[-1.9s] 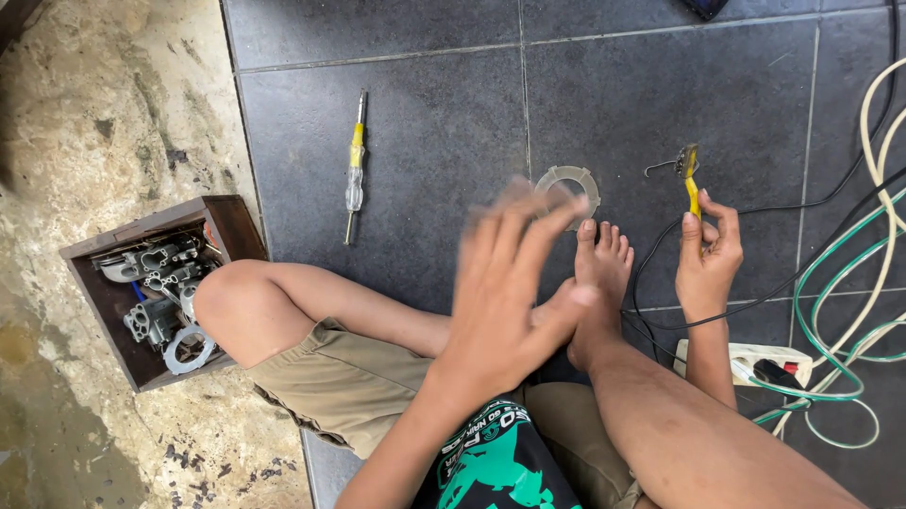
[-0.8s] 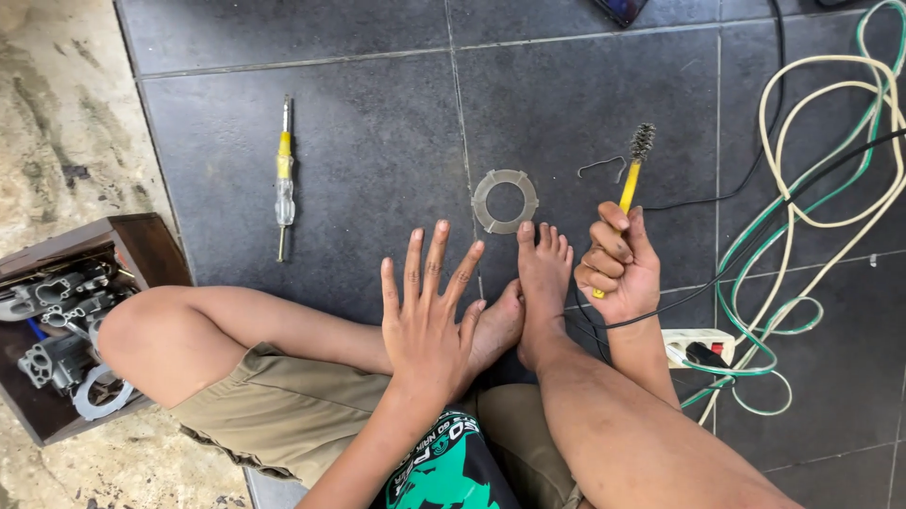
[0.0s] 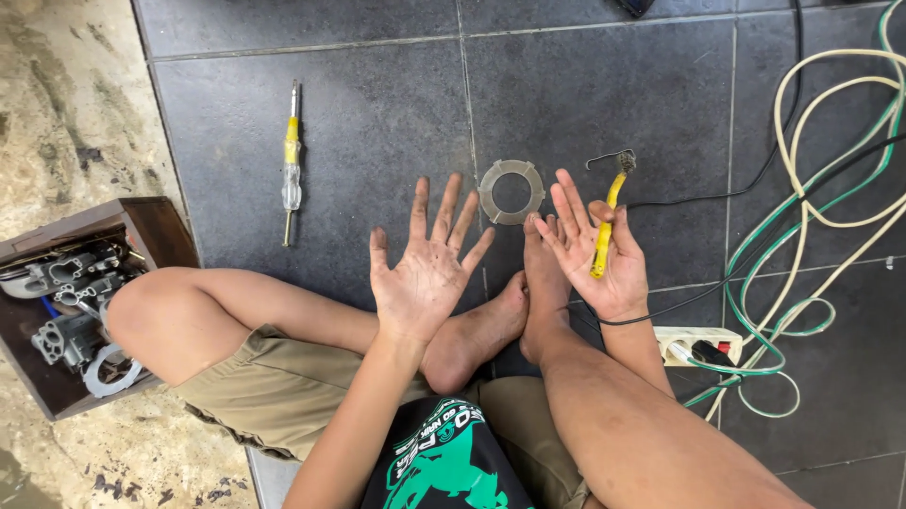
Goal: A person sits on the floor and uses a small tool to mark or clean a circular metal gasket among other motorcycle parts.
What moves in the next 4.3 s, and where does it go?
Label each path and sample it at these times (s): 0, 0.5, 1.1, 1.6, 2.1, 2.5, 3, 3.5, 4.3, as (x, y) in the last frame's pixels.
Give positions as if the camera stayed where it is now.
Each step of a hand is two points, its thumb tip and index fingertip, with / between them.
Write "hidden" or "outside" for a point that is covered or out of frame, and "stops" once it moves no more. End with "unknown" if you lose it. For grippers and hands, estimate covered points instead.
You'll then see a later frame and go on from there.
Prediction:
yellow-handled wire brush: (609, 212) (620, 229) (552, 238) (570, 185) (611, 135) (623, 140) (635, 160) (616, 188) (626, 166)
left hand: (376, 227)/(420, 180) (399, 225)/(451, 188) (490, 303)/(486, 288) (351, 229)/(371, 208) (257, 228)/(226, 200) (258, 226)/(207, 189) (328, 167)/(349, 93) (255, 217)/(367, 129) (324, 201)/(288, 147)
right hand: (625, 205)/(614, 221) (638, 222)/(626, 237) (538, 271)/(544, 265) (567, 202)/(557, 197) (582, 172)/(578, 170) (561, 188)/(571, 186) (545, 209)/(571, 205) (616, 179)/(598, 175) (623, 169)/(607, 166)

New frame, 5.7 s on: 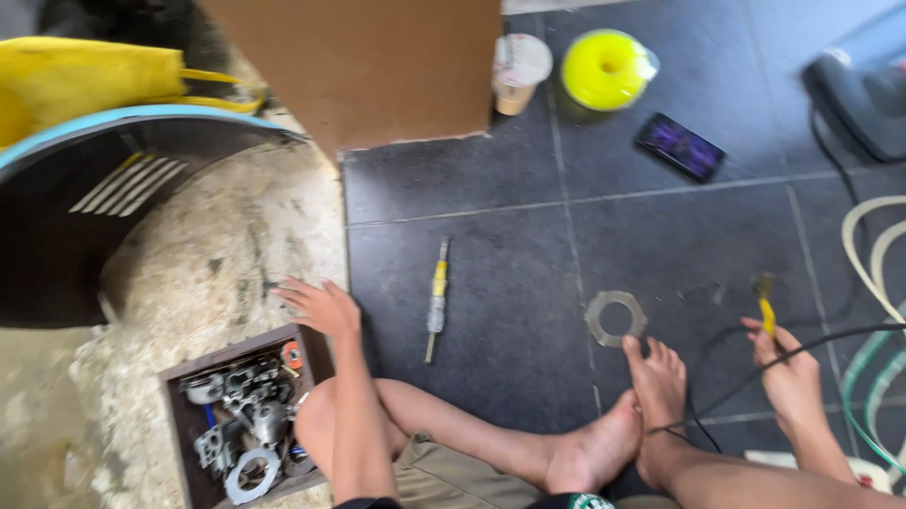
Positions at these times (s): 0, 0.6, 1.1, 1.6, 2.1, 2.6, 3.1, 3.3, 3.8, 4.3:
yellow-handled wire brush: (767, 317) (706, 332) (662, 350) (676, 343) (788, 353) (730, 359) (678, 348) (673, 366) (716, 359) hidden
left hand: (332, 278)/(289, 275) (593, 361)/(603, 333) (592, 354)/(609, 319) (603, 358)/(604, 319) (603, 345)/(599, 314) (558, 223)/(550, 190) (585, 361)/(586, 333) (607, 381)/(606, 341) (459, 323)/(460, 292) (504, 376)/(509, 357)
right hand: (763, 334)/(754, 325) (712, 354)/(713, 330) (670, 366)/(658, 346) (678, 358)/(671, 334) (791, 376)/(785, 345) (737, 381)/(725, 348) (689, 366)/(681, 341) (682, 385)/(675, 361) (728, 383)/(722, 361) (770, 272)/(779, 270)

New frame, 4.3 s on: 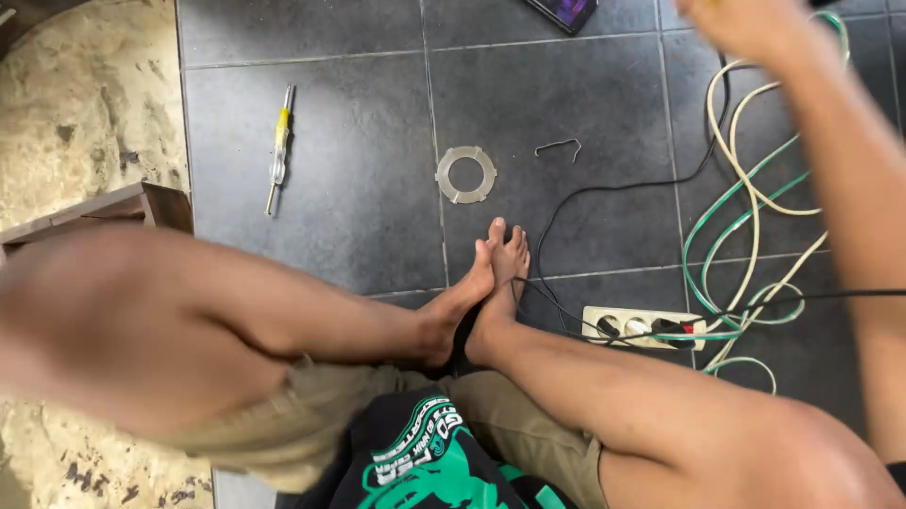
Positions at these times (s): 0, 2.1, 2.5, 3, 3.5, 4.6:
yellow-handled wire brush: hidden outside outside outside (572, 52) hidden
yellow and clear screwdriver: (280, 150) (278, 149) (217, 131) stops
left hand: (372, 185)/(373, 162) (307, 239)/(297, 201) (317, 254)/(313, 215) (329, 256)/(332, 216) (348, 252)/(353, 222) (214, 172)/(192, 128)
right hand: (636, 54)/(649, 54) (381, 237)/(400, 223) (403, 269)/(416, 235) (377, 261)/(414, 226) (383, 199)/(401, 206) (493, 193)/(505, 187)

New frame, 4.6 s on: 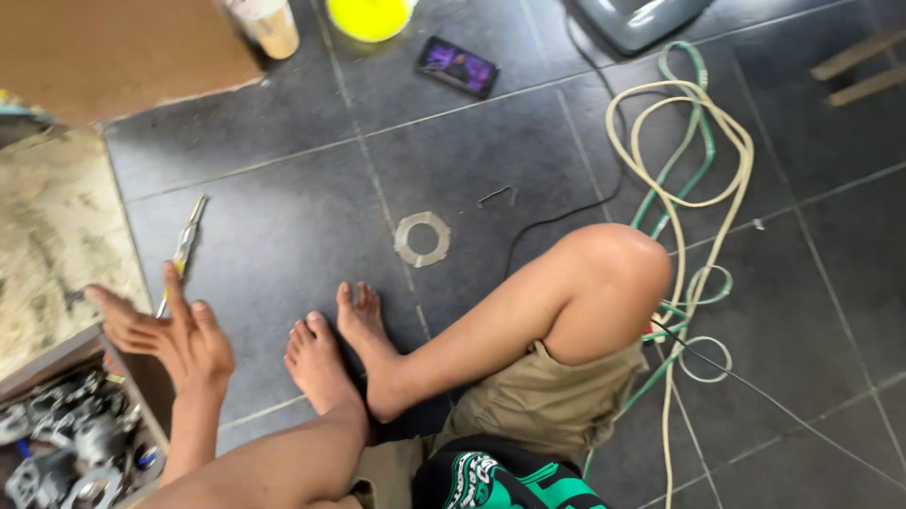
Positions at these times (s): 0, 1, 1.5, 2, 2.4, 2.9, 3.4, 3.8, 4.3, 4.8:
yellow-handled wire brush: hidden hidden (680, 242) (561, 242) (485, 242) (472, 259) (469, 258) (470, 262) (499, 271) (515, 265)
left hand: (198, 302)/(168, 264) (312, 264)/(293, 230) (350, 282)/(337, 248) (369, 309)/(346, 285) (404, 254)/(396, 244) (435, 297)/(443, 268) (450, 305)/(449, 267) (450, 302)/(449, 271) (462, 315)/(456, 280) (467, 320)/(462, 283)

